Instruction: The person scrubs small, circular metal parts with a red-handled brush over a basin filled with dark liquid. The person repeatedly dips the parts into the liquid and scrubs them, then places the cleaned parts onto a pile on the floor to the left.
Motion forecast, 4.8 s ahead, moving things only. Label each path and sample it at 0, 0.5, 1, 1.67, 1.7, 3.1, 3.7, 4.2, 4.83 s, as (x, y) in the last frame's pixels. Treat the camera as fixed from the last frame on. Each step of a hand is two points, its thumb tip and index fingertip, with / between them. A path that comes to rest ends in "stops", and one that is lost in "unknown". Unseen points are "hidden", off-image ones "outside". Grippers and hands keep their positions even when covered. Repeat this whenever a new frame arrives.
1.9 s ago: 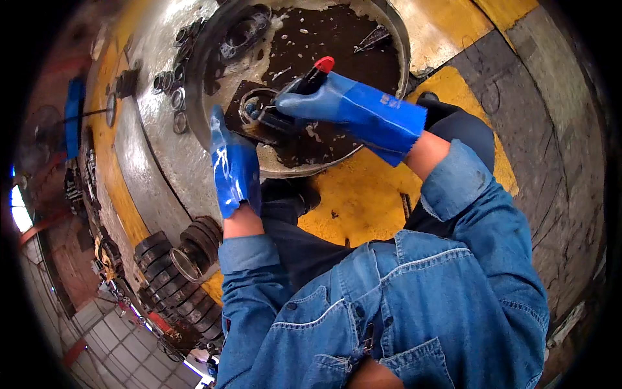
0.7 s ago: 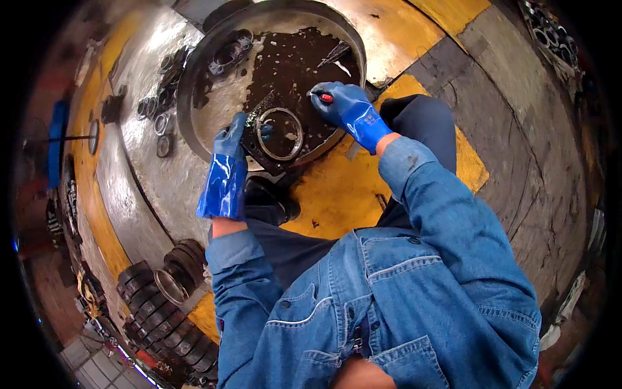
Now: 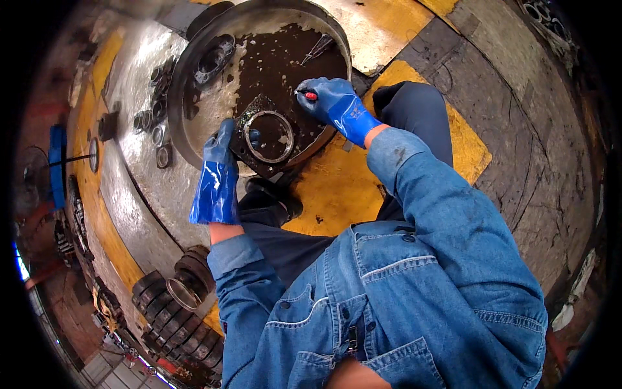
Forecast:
red-tipped black brush: (307, 95) (309, 95) (309, 95) (309, 95) (309, 95) (309, 95) (318, 94) (314, 99) (319, 104)
square metal plate with ring: (268, 136) (272, 136) (271, 136) (270, 136) (270, 136) (270, 137) (270, 127) (161, 98) (161, 98)
left hand: (227, 120)/(237, 120) (229, 121)/(239, 121) (230, 122)/(239, 121) (228, 120)/(238, 120) (228, 121)/(238, 120) (229, 121)/(239, 121) (216, 122)/(222, 113) (168, 94)/(164, 94) (228, 74)/(221, 74)

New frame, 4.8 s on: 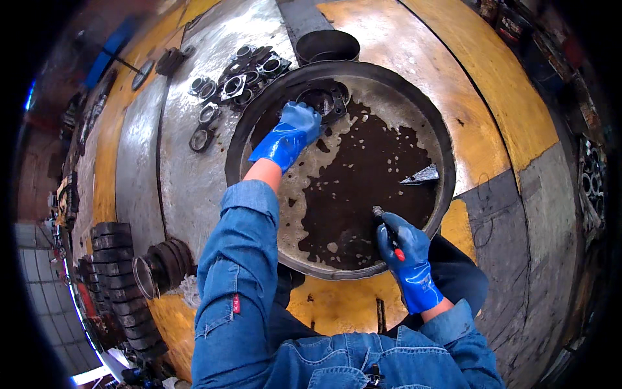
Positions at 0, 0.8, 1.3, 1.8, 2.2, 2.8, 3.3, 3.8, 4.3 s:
red-tipped black brush: (390, 236) (373, 202) (353, 215) (363, 179) (329, 216) (376, 186) (371, 207) (372, 201) (358, 212)
square metal plate with ring: (315, 104) (308, 202) (319, 212) (324, 215) (307, 225) (322, 218) (304, 195) (292, 194) (288, 190)
left hand: (316, 124)/(309, 117) (282, 180)/(284, 179) (299, 211)/(296, 198) (295, 210)/(294, 187) (286, 214)/(285, 186) (307, 191)/(304, 198) (273, 175)/(279, 175) (256, 170)/(271, 174) (256, 173)/(264, 173)
right hand: (385, 228)/(387, 217) (365, 205)/(366, 204) (337, 228)/(331, 217) (354, 179)/(354, 182) (320, 217)/(313, 208) (362, 192)/(362, 195) (360, 203)/(358, 201) (356, 203)/(356, 200) (346, 215)/(340, 209)

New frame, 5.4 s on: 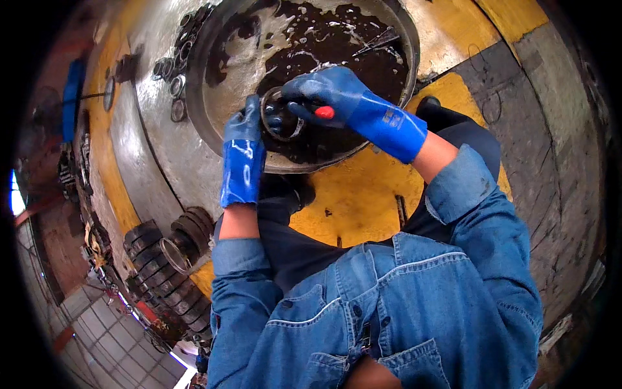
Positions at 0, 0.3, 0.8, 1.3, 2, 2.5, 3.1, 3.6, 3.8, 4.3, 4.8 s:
red-tipped black brush: (311, 109) (318, 95) (316, 103) (316, 127) (320, 89) (311, 124) (314, 99) (321, 97) (311, 113) (307, 120) (321, 102)
square metal plate with ring: (282, 115) (294, 111) (297, 108) (295, 111) (295, 100) (295, 106) (298, 109) (293, 120) (294, 130) (290, 131) (304, 124)
left hand: (257, 96)/(269, 105) (282, 96)/(289, 110) (282, 97)/(275, 113) (283, 92)/(281, 112) (283, 93)/(273, 112) (295, 120)/(286, 110) (281, 85)/(282, 94) (287, 98)/(294, 92) (289, 104)/(297, 98) (286, 105)/(294, 98) (319, 140)/(302, 124)
right hand: (297, 107)/(288, 93) (311, 105)/(314, 103) (306, 114)/(302, 113) (309, 122)/(297, 112) (315, 95)/(306, 87) (316, 126)/(310, 115) (311, 111)/(315, 104) (310, 119)/(314, 117) (307, 122)/(312, 111) (310, 128)/(316, 120) (313, 124)/(319, 120)

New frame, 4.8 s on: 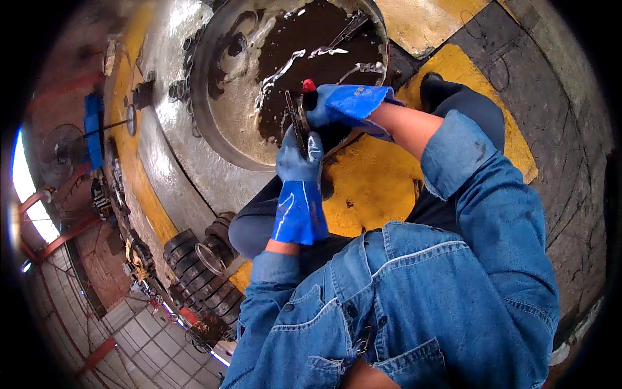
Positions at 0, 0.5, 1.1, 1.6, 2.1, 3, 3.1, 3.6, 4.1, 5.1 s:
red-tipped black brush: (310, 99) (299, 112) (299, 110) (305, 114) (310, 102) (315, 76) (322, 65) (308, 72) (302, 87) (300, 93)
square metal plate with ring: (297, 123) (295, 125) (291, 126) (295, 130) (289, 123) (294, 129) (290, 128) (278, 125) (283, 127) (290, 129)
left hand: (313, 135)/(297, 122) (277, 110)/(278, 114) (270, 97)/(278, 106) (289, 98)/(296, 99) (293, 136)/(290, 132) (250, 116)/(268, 115) (245, 117)/(265, 115) (233, 114)/(250, 109) (243, 110)/(260, 119) (263, 113)/(273, 112)
right hand: (304, 121)/(313, 116) (302, 112)/(301, 103) (296, 111)/(301, 104) (315, 126)/(313, 118) (308, 114)/(315, 109) (303, 77)/(316, 79) (302, 76)/(318, 75) (302, 76)/(310, 78) (293, 99)/(298, 97) (292, 96)/(306, 95)

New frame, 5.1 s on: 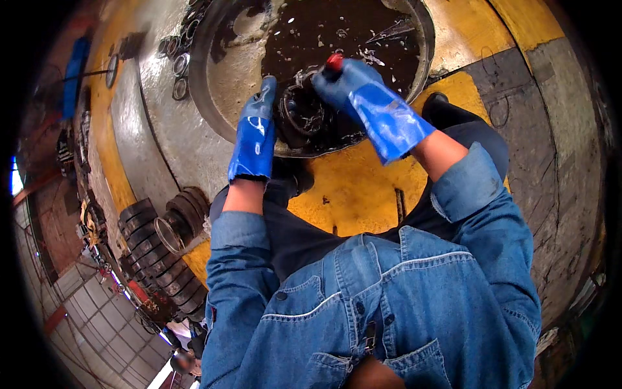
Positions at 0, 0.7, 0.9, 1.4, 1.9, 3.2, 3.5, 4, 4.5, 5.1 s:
red-tipped black brush: (327, 76) (343, 84) (328, 102) (325, 90) (339, 41) (341, 62) (343, 70) (324, 89) (344, 62) (348, 41)
square metal plate with ring: (300, 110) (304, 106) (304, 109) (310, 104) (291, 98) (313, 106) (305, 90) (293, 101) (301, 102) (305, 97)
left hand: (277, 84)/(285, 87) (277, 84)/(280, 81) (286, 70)/(292, 84) (322, 124)/(301, 109) (260, 74)/(272, 81) (308, 109)/(316, 82) (297, 96)/(277, 68) (305, 92)/(284, 95) (300, 104)/(297, 95) (289, 100)/(287, 81)
right hand: (320, 76)/(330, 80) (333, 98)/(344, 100) (320, 112)/(327, 112) (323, 96)/(327, 91) (322, 48)/(319, 50) (333, 76)/(344, 76) (329, 91)/(338, 91) (306, 96)/(319, 104) (334, 71)/(342, 77) (334, 42)/(336, 47)

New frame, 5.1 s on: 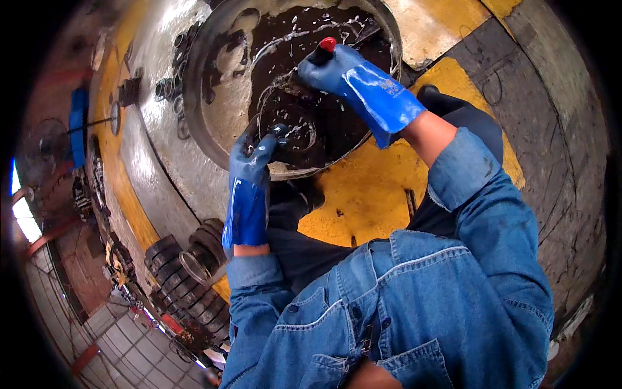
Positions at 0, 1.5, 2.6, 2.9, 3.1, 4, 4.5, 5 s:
red-tipped black brush: (316, 61) (305, 92) (315, 73) (312, 74) (324, 86) (319, 98) (291, 94) (328, 68)
left hand: (274, 131)/(270, 113) (255, 123)/(254, 110) (245, 111)/(255, 106) (248, 111)/(254, 108) (253, 111)/(259, 108) (263, 99)/(271, 100) (247, 103)/(274, 100) (242, 107)/(275, 103)
right hand: (302, 66)/(306, 70) (298, 94)/(303, 97) (301, 69)/(314, 74) (301, 77)/(310, 79) (312, 95)/(327, 95) (309, 104)/(313, 105) (277, 98)/(278, 95) (308, 71)/(316, 78)

